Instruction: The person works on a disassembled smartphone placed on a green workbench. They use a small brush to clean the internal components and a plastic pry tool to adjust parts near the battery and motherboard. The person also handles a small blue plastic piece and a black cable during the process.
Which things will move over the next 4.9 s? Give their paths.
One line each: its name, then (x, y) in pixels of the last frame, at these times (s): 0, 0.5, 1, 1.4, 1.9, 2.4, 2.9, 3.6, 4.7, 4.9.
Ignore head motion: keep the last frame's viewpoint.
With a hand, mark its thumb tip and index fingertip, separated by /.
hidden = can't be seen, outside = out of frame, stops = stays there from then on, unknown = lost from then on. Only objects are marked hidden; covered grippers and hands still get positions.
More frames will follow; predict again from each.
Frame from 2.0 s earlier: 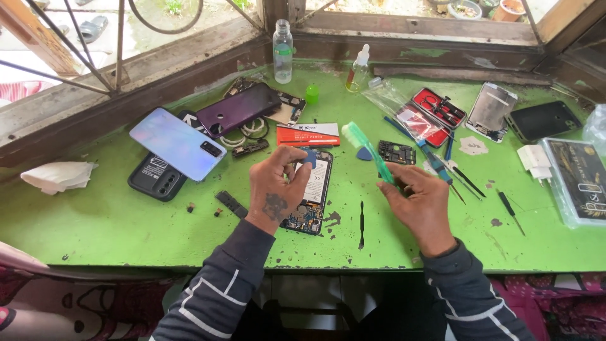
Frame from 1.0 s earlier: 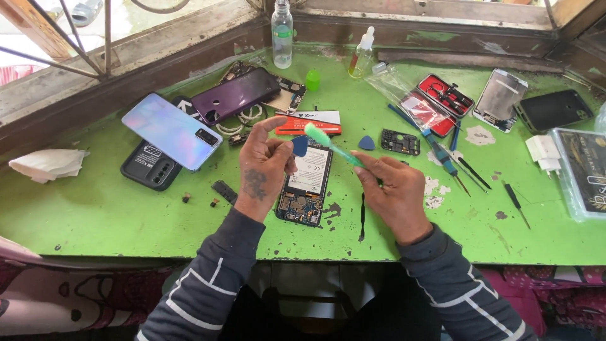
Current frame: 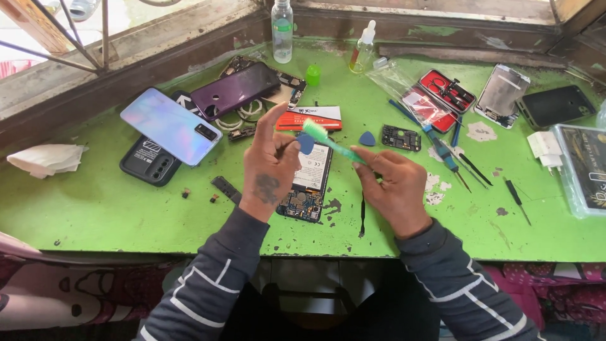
green toothbrush: (343, 150) (342, 152) (338, 161) (346, 150) (339, 161) (404, 159) (395, 166) (396, 167) (428, 192) (428, 192)
blue plastic pick: (305, 143) (303, 144) (293, 134) (306, 144) (309, 143) (313, 142) (315, 142) (314, 142) (335, 140) (330, 140)
left hand: (293, 142)/(283, 103) (294, 148)/(274, 101) (282, 139)/(257, 98) (294, 145)/(275, 98) (296, 149)/(278, 99) (303, 147)/(309, 138) (303, 144)/(308, 143) (303, 143)/(306, 145) (310, 157)/(293, 136) (316, 160)/(281, 143)
right hand: (358, 161)/(354, 153) (358, 164)/(353, 156) (354, 171)/(349, 163) (361, 162)/(356, 155) (353, 169)/(347, 161) (417, 182)/(421, 169) (412, 180)/(408, 169) (399, 172)/(397, 167) (340, 136)/(341, 140) (337, 136)/(335, 138)

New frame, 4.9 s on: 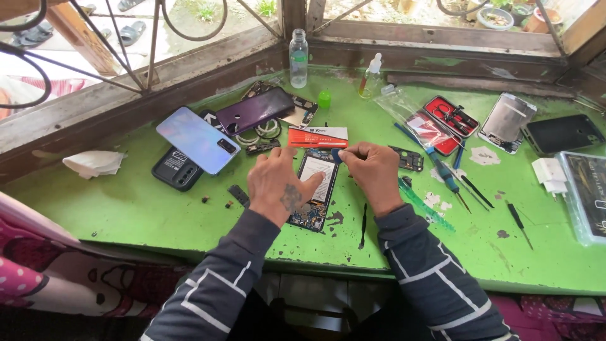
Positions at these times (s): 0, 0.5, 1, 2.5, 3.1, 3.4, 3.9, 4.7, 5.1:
blue plastic pick: (338, 155) (338, 157) (344, 154) (326, 177) stops
thin black pry tool: (364, 225) (364, 225) (364, 225) (364, 225) (364, 225) (364, 225) (364, 225) (364, 225) (378, 238)
left hand: (323, 172)/(293, 156) (333, 177)/(296, 162) (328, 172)/(299, 161) (311, 161)/(313, 156) (314, 164)/(313, 161) (313, 165)/(315, 154) stops
right hand: (345, 152)/(343, 154) (345, 156)/(344, 157) (350, 152)/(346, 155) (332, 152)/(327, 144) (329, 154)/(327, 148) (328, 154)/(327, 147) (338, 140)/(332, 136) (380, 222)/(365, 212) (386, 263)/(375, 233)

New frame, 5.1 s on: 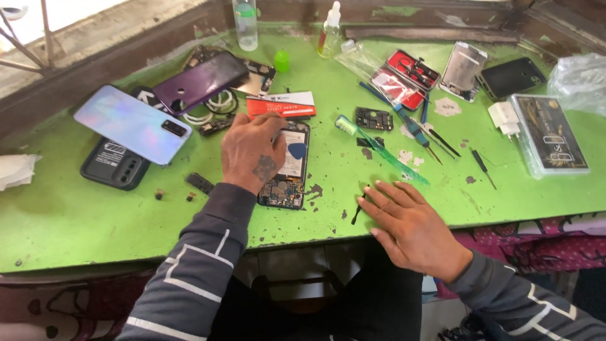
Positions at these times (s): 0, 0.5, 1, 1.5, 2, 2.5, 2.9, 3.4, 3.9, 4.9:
blue plastic pick: (296, 150) (296, 150) (296, 150) (296, 150) (297, 148) (300, 149) (297, 146) (282, 141) (263, 132) (248, 139)
thin black pry tool: (360, 206) (370, 230) (369, 233) (360, 181) (352, 150) stops
left hand: (281, 137)/(283, 124) (282, 136)/(285, 123) (280, 131)/(283, 121) (283, 137)/(286, 124) (300, 150)/(299, 139) (300, 155)/(298, 147) (298, 152)/(301, 135) (282, 150)/(277, 139) (264, 138)/(264, 129) (307, 152)/(271, 128)
right hand: (373, 230)/(359, 202) (370, 234)/(368, 230) (369, 234)/(367, 229) (362, 186)/(361, 187) (356, 158)/(347, 151) (358, 157)/(349, 151) (355, 158)/(348, 152) (358, 157)/(349, 151) stops

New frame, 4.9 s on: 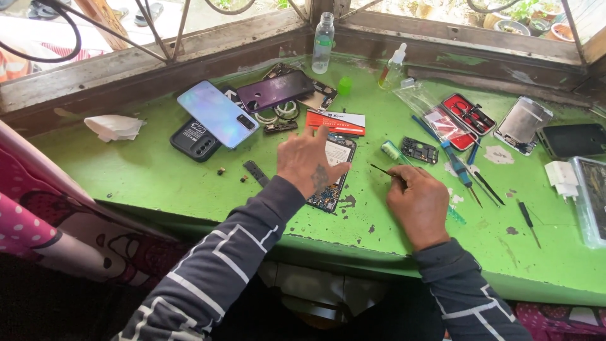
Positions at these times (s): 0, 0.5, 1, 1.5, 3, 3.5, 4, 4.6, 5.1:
thin black pry tool: (388, 173) (388, 172) (388, 172) (391, 170) (353, 138) (351, 141) (345, 139) stops
left hand: (349, 163)/(322, 137) (351, 171)/(328, 126) (348, 168)/(334, 121) (346, 136)/(333, 137) (328, 136)/(324, 141) (327, 136)/(324, 141) (329, 136)/(324, 140) (328, 134)/(323, 140) (326, 131)/(324, 135)
right hand: (397, 177)/(391, 172) (397, 175)/(390, 171) (398, 175)/(391, 170) (400, 177)/(393, 173) (360, 143)/(353, 138) (357, 144)/(349, 143) (353, 145)/(345, 141) (349, 142)/(344, 142) (348, 142)/(344, 142)

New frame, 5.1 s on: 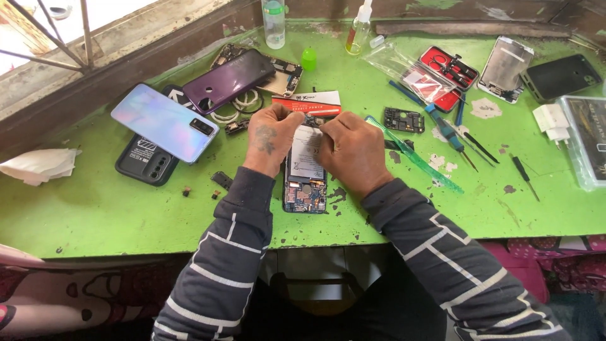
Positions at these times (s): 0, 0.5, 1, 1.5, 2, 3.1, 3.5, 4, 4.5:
thin black pry tool: (319, 127) hidden hidden hidden hidden (350, 92) (369, 79) (367, 79) (346, 75)
opened smartphone with white battery: (306, 164) (314, 164) (315, 164) (320, 163) stops
left hand: (298, 119)/(297, 123) (303, 117)/(310, 110) (304, 118)/(309, 109) (305, 120)/(309, 110) (309, 120)/(313, 111) (310, 119)/(315, 105) stops
right hand: (326, 130)/(322, 131) (324, 130)/(323, 126) (327, 129)/(326, 127) (326, 126)/(325, 128) (328, 123)/(325, 128) (350, 107)/(343, 77) (360, 94)/(352, 88) (364, 90)/(353, 77) (343, 82)/(339, 57)

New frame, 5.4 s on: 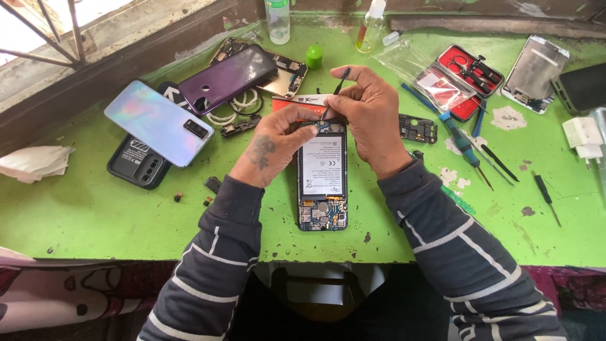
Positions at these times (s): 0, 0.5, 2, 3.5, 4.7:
thin black pry tool: (335, 93) (329, 95) (329, 102) (358, 83) (365, 89)
small blue circuit board: (322, 127) (322, 127) (322, 127) (322, 127) (348, 103)
left hand: (321, 129)/(324, 116) (323, 131)/(321, 117) (319, 143)/(318, 121) (316, 140)/(314, 126) (317, 141)/(313, 111)
right hand: (331, 98)/(335, 70) (325, 101)/(327, 74) (327, 105)/(325, 86) (359, 91)/(362, 36) (361, 114)/(357, 109)

